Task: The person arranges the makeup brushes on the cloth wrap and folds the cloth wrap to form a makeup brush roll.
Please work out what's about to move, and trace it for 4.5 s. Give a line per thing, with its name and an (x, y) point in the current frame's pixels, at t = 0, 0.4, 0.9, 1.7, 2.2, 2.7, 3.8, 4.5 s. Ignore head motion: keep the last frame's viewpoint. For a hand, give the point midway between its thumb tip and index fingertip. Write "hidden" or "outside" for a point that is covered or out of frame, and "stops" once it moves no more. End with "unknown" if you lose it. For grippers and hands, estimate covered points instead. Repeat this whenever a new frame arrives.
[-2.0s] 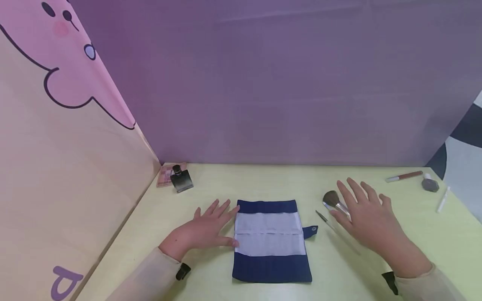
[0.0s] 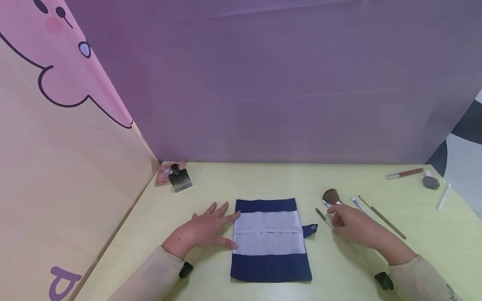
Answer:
slim beige brush with dark tip: (335, 229) (337, 231) (336, 229) (334, 224) (314, 215) (277, 214) (248, 206) (245, 222)
right hand: (322, 219) (319, 219) (316, 218) (315, 215) (298, 204) (267, 198) (241, 197) (237, 203)

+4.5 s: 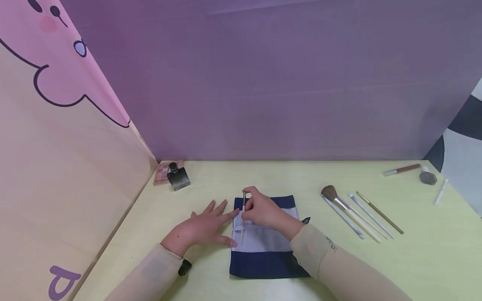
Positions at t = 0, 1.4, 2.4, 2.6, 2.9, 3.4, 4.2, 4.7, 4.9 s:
slim beige brush with dark tip: (243, 220) (244, 236) stops
slim pale lavender brush: (343, 217) (343, 217) (343, 217) (343, 217) (343, 217) (342, 216) (338, 217) (331, 211) (325, 208)
right hand: (236, 201) (247, 206) (317, 193) (319, 195) (321, 198) (320, 201) (315, 206) (307, 198) (302, 192)

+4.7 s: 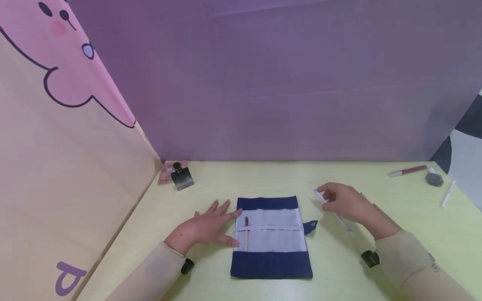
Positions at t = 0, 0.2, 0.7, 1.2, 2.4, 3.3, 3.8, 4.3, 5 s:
slim pale lavender brush: (334, 212) (328, 208) (288, 202) (266, 198) (258, 219) (258, 226) (258, 233) stops
right hand: (310, 199) (305, 193) (276, 184) (262, 180) (249, 199) (250, 205) (251, 215) (267, 197) (325, 188)

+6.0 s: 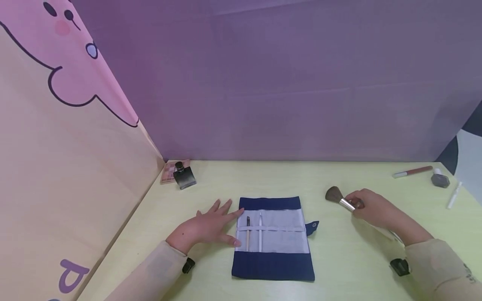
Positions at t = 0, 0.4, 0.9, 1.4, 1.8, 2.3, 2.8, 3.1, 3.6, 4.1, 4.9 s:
large fluffy powder brush with white handle: (359, 214) (360, 212) (358, 206) (346, 197) (322, 188) (297, 181) (280, 190) (275, 193) (274, 196) (274, 206) (273, 219)
thin white brush with tiny dark tip: hidden hidden hidden (362, 223) (351, 233) stops
right hand: (340, 205) (340, 203) (341, 198) (327, 189) (308, 176) (289, 169) (272, 176) (267, 179) (267, 181) (266, 190) (263, 200)

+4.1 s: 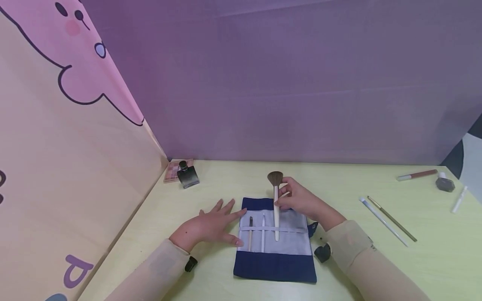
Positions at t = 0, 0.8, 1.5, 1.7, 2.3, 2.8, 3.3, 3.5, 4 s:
large fluffy powder brush with white handle: (276, 207) (276, 220) (276, 229) stops
thin white brush with tiny dark tip: (355, 234) (355, 234) (355, 234) (355, 234) (355, 234) (355, 234) (353, 260) (353, 253) (352, 247)
right hand: (268, 190) (266, 200) (266, 213) (270, 214) (290, 191) (315, 219) (328, 241) (329, 239) (327, 233)

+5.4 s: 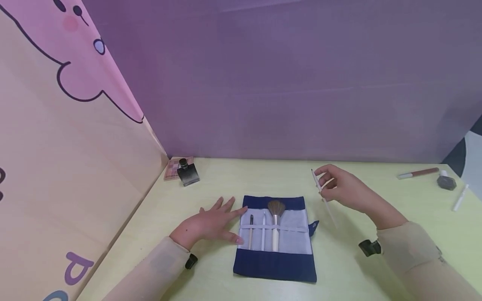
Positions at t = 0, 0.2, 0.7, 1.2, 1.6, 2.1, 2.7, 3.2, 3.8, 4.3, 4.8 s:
thin white brush with tiny dark tip: (324, 198) (314, 187) (297, 193) (288, 200) (288, 211) (287, 219) (286, 228) (286, 232) stops
right hand: (307, 183) (303, 173) (289, 177) (281, 181) (279, 190) (279, 198) (277, 208) (276, 213) (286, 200) (316, 180) (344, 185)

